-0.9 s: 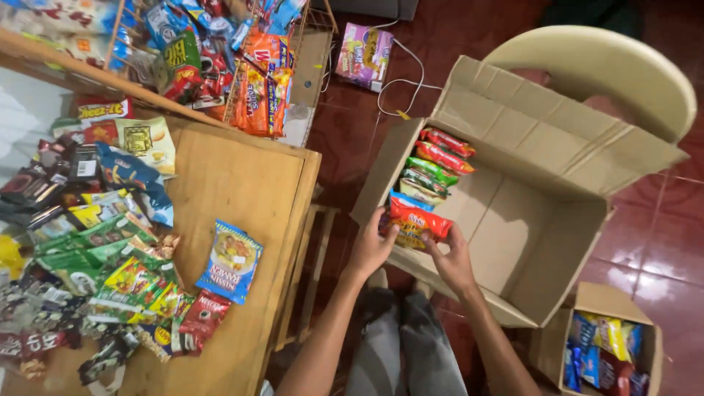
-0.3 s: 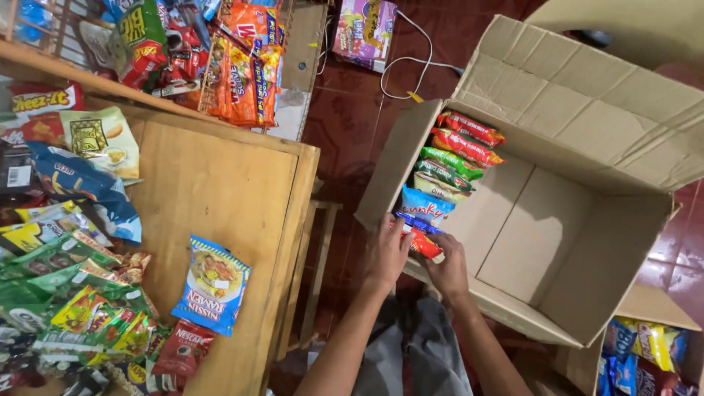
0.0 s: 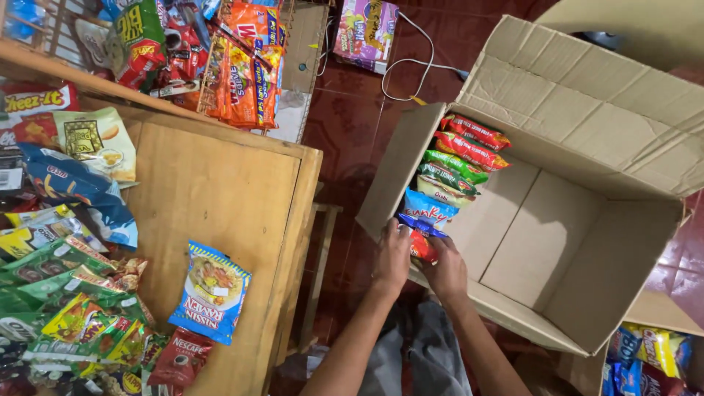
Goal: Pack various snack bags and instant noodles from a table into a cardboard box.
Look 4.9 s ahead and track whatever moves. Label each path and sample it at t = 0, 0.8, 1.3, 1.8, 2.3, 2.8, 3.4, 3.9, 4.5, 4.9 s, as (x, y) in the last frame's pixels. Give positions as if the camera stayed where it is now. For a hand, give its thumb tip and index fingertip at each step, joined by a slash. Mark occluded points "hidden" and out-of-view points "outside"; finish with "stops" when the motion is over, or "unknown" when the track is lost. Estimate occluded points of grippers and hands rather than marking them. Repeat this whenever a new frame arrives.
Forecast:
red-orange Oishi snack bag: (421, 246) (418, 243) (409, 239) (405, 250) stops
left hand: (406, 239)/(405, 229) (406, 246)/(398, 231) (398, 236)/(382, 228) (391, 268)/(377, 253) outside outside outside outside outside outside
right hand: (419, 260)/(428, 237) (420, 258)/(428, 234) (414, 250)/(422, 235) (447, 253)/(446, 244) (267, 290)/(266, 259) outside outside outside outside outside

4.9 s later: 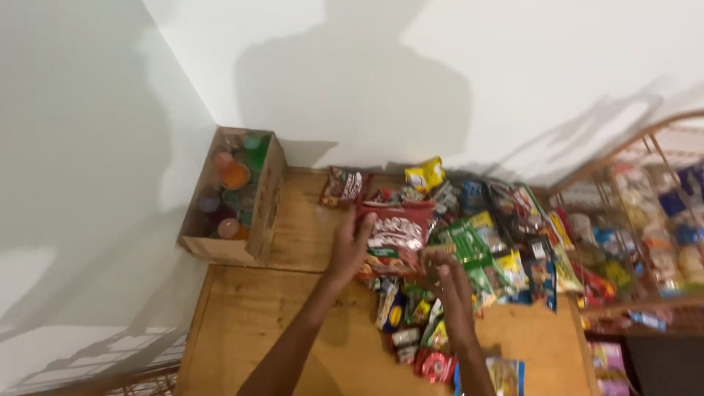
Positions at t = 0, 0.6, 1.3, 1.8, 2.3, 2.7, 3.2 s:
dark red Marty's Cracklin' bag: (393, 239) (551, 393) outside outside outside outside outside
left hand: (373, 218)/(373, 214) (535, 361)/(530, 342) outside outside outside outside outside
right hand: (447, 269)/(437, 256) outside/(569, 395) outside outside outside outside outside

